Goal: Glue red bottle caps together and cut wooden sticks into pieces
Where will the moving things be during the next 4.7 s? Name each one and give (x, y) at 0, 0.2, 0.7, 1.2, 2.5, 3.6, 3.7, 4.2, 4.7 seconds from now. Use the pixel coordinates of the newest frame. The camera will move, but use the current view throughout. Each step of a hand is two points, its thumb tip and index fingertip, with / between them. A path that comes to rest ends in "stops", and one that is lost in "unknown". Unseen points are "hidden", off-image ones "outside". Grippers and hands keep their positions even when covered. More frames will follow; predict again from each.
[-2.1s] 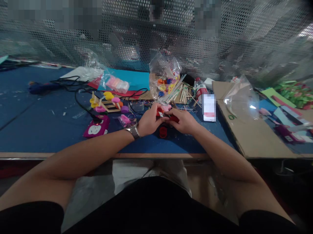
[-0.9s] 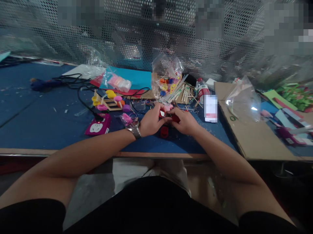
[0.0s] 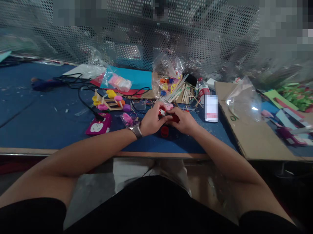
left hand: (174, 117)/(165, 109) (174, 118)/(165, 111) (174, 118)/(163, 102) (174, 118)/(165, 109) (174, 118)/(165, 107) (173, 116)/(164, 105) (173, 116)/(164, 105) (168, 111)/(162, 104) (171, 114)/(166, 104)

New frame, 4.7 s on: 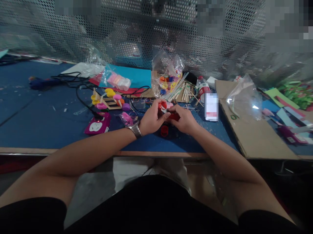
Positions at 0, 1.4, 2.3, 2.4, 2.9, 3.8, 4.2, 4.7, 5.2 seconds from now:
red bottle cap: (163, 106) (161, 108) (164, 118) (164, 118) (164, 116) (168, 112) (166, 106) (165, 105) (163, 104)
red and black utility knife: (173, 115) (176, 113) (177, 117) (177, 117) (177, 117) (179, 114) (180, 118) (182, 119) (183, 114)
left hand: (171, 113)/(165, 103) (165, 103)/(163, 107) (170, 113)/(163, 118) (170, 113)/(164, 118) (167, 111)/(166, 118) (169, 113)/(172, 108) (165, 104)/(168, 104) (165, 104)/(166, 102) (169, 112)/(164, 99)
right hand: (166, 119)/(166, 112) (168, 115)/(169, 108) (167, 120)/(168, 116) (167, 120)/(168, 116) (167, 121)/(170, 120) (170, 118)/(173, 117) (177, 106)/(172, 110) (181, 103)/(171, 121) (181, 109)/(172, 111)

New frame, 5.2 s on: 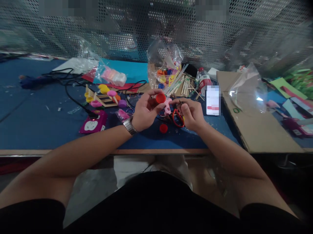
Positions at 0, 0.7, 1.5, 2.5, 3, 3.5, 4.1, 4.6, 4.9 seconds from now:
red bottle cap: (160, 99) (163, 103) (166, 107) (168, 107) (169, 110) (170, 111) (168, 110) (165, 105) (167, 107)
left hand: (167, 108)/(161, 93) (170, 112)/(165, 98) (172, 117)/(169, 102) (171, 112)/(171, 101) (168, 106)/(171, 105) (169, 108)/(169, 107) (172, 113)/(170, 109) (165, 103)/(168, 101) (169, 109)/(170, 105)
right hand: (179, 104)/(170, 106) (170, 110)/(169, 106) (177, 99)/(175, 103) (174, 108)/(174, 110) (172, 112)/(169, 108) (171, 110)/(173, 112) (169, 111)/(174, 114) (172, 107)/(174, 109) (171, 110)/(172, 110)

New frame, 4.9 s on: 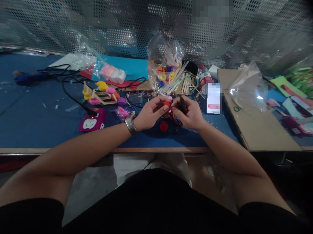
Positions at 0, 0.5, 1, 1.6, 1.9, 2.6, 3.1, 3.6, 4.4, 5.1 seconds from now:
red bottle cap: (167, 105) (169, 108) (164, 105) (165, 101) (165, 100) (165, 101) (161, 103) (161, 99) (162, 103) (163, 108)
red and black utility knife: (183, 105) (180, 105) (182, 106) (177, 109) (177, 110) (177, 108) (176, 108) (176, 107) (175, 110) (175, 111)
left hand: (170, 107)/(170, 103) (173, 112)/(170, 108) (170, 108)/(165, 105) (170, 110)/(167, 104) (168, 109)/(167, 102) (170, 107)/(167, 104) (169, 107)/(166, 97) (168, 103)/(165, 96) (172, 113)/(169, 99) (169, 110)/(169, 104)
right hand: (172, 109)/(172, 108) (173, 111)/(176, 112) (182, 104)/(174, 106) (170, 111)/(169, 110) (169, 111)/(168, 108) (169, 109)/(166, 95) (170, 108)/(165, 97) (170, 106)/(165, 97) (170, 111)/(167, 108) (167, 112)/(167, 110)

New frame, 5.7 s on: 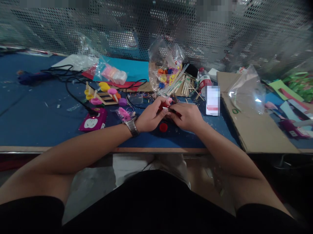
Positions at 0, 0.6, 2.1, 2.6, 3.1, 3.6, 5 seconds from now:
red and black utility knife: (174, 112) (174, 112) (171, 113) (170, 111) (171, 112) (167, 115) (169, 112)
left hand: (169, 110)/(169, 106) (168, 109)/(167, 106) (165, 109)/(165, 109) (165, 107)/(165, 107) (164, 108)/(163, 107) (160, 111)/(161, 111) (165, 105)/(159, 109)
right hand: (166, 113)/(167, 111) (166, 112)/(167, 110) (164, 113)/(166, 112) (164, 111)/(165, 110) (163, 111)/(164, 109) (159, 115)/(162, 114) (164, 112)/(159, 107)

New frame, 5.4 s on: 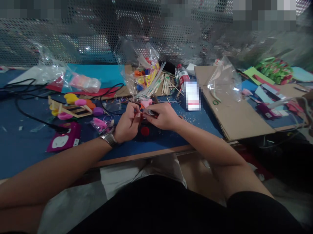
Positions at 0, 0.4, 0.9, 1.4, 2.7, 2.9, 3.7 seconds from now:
red bottle cap: (139, 114) (139, 113) (143, 111) (141, 110) (137, 107) (137, 110) (136, 112)
red and black utility knife: (151, 114) (151, 113) (155, 107) (153, 110) (148, 132) (150, 127) (144, 126)
red bottle cap: (145, 131) (145, 131) (145, 131) (145, 131) hidden hidden (138, 117)
right hand: (144, 115)/(148, 118) (145, 114)/(144, 114) (146, 107)/(148, 110) (144, 110)/(145, 109) (146, 137)/(145, 130) (144, 135)/(143, 127) (143, 133)/(138, 124)

